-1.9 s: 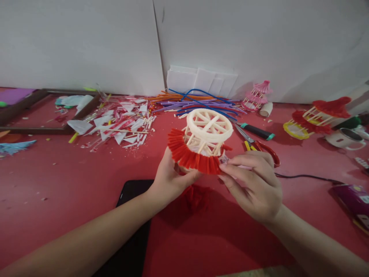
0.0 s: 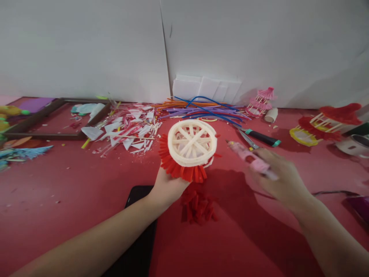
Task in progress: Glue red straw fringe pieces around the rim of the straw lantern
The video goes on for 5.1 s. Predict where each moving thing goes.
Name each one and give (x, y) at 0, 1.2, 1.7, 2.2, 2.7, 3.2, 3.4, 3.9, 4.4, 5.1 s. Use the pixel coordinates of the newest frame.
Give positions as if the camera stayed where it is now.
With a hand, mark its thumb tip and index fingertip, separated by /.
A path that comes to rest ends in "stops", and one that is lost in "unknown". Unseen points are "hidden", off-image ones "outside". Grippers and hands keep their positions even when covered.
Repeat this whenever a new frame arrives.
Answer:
cream lantern with red fringe: (190, 151) (187, 148) (187, 148) (189, 148) (187, 146) (183, 143) (179, 141) (179, 140) (180, 141) (202, 157)
pink hot glue gun: (251, 160) (258, 187) (259, 189) (259, 186) (259, 185) (244, 169) (233, 166) (235, 163) stops
left hand: (207, 168)/(198, 141) (206, 169)/(196, 144) (204, 167)/(195, 146) (205, 167)/(192, 143) (202, 168)/(189, 144) (200, 167)/(186, 144) (199, 164)/(183, 142) (198, 162)/(186, 142) (197, 162)/(185, 142) (210, 179)/(204, 151)
right hand: (255, 167)/(250, 160) (250, 182)/(246, 180) (251, 185)/(250, 183) (251, 181)/(249, 181) (252, 181)/(253, 184) (247, 172)/(249, 174) (250, 176)/(242, 167) (216, 199)/(216, 201) (225, 192)/(212, 192) (234, 178)/(230, 173)

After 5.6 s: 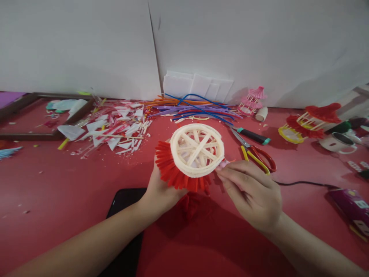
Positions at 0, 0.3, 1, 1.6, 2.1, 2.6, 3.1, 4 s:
cream lantern with red fringe: (194, 157) (195, 158) (195, 158) (194, 158) (191, 155) (192, 156) (186, 148) (188, 150)
short red fringe piece: (216, 172) (218, 172) (217, 172) (214, 173) (214, 170) (212, 169) (212, 160) (206, 169)
left hand: (205, 181)/(198, 147) (204, 182)/(198, 150) (203, 183)/(197, 150) (203, 182)/(195, 149) (203, 182)/(192, 147) (204, 184)/(194, 148) (198, 180)/(193, 162) (205, 181)/(202, 150)
right hand: (226, 177)/(218, 172) (231, 178)/(221, 173) (227, 179)/(219, 173) (228, 178)/(217, 173) (224, 178)/(218, 171) (226, 179)/(215, 177) (227, 180)/(225, 171) (229, 171)/(218, 161)

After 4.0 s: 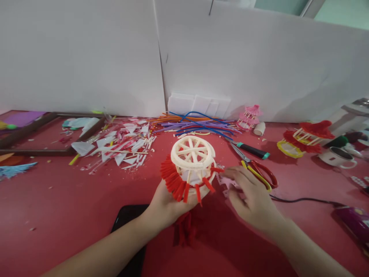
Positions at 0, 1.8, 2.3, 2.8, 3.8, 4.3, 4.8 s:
cream lantern with red fringe: (191, 165) (184, 167) (184, 168) (180, 164) (182, 169) (180, 167) (172, 158)
pink hot glue gun: (228, 182) (240, 215) (240, 216) (241, 213) (244, 206) (242, 204) (222, 190)
left hand: (208, 197)/(205, 165) (191, 182)/(184, 156) (196, 193)/(181, 156) (194, 188)/(186, 166) (192, 198)/(177, 165) (185, 188)/(177, 172) (191, 179)/(180, 158)
right hand: (231, 187)/(221, 176) (241, 216)/(234, 204) (242, 211)/(237, 209) unknown

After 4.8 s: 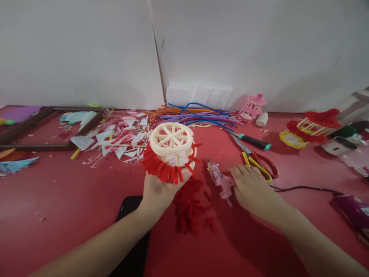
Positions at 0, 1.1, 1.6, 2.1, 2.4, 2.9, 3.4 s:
cream lantern with red fringe: (171, 151) (190, 159) (193, 161) (196, 164) (198, 165) (198, 162) (182, 156)
right hand: (241, 182)/(232, 178) (228, 188)/(220, 186) (231, 194)/(226, 195) (228, 191)/(220, 193) (228, 187)/(219, 190) (225, 187)/(220, 189) (215, 221)/(212, 223)

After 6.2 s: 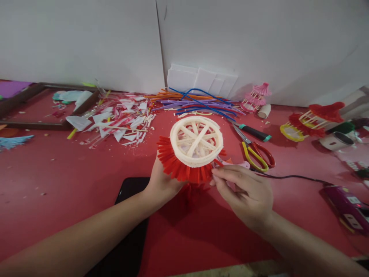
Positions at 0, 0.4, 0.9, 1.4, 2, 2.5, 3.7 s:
cream lantern with red fringe: (194, 148) (194, 149) (194, 144) (198, 145) (202, 147) stops
short red fringe piece: (210, 169) (210, 169) (212, 167) (217, 167) (214, 170) (214, 170) (218, 174)
left hand: (204, 175)/(195, 145) (202, 175)/(195, 146) (200, 172)/(183, 141) (203, 174)/(197, 152) (202, 181)/(203, 155) (203, 179)/(204, 160) (203, 183)/(204, 157)
right hand: (219, 177)/(211, 174) (219, 176)/(211, 173) (219, 179)/(215, 169) (230, 173)/(231, 164) (220, 173)/(219, 176) (220, 171)/(218, 174) (231, 173)/(227, 175)

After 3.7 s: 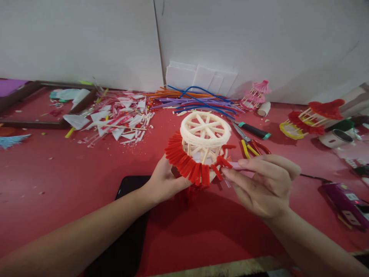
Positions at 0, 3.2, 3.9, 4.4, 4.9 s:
cream lantern with red fringe: (201, 146) (174, 132) (174, 132) (173, 131) (175, 134)
pink hot glue gun: (227, 168) (237, 177) (237, 177) (236, 177) hidden
left hand: (202, 181)/(203, 155) (192, 158)/(183, 138) (191, 156)/(180, 132) (191, 157)/(178, 133) (193, 155)/(178, 130)
right hand: (230, 171)/(226, 173) (231, 175)/(231, 171) (231, 176)/(236, 176) (232, 176)/(238, 178) unknown

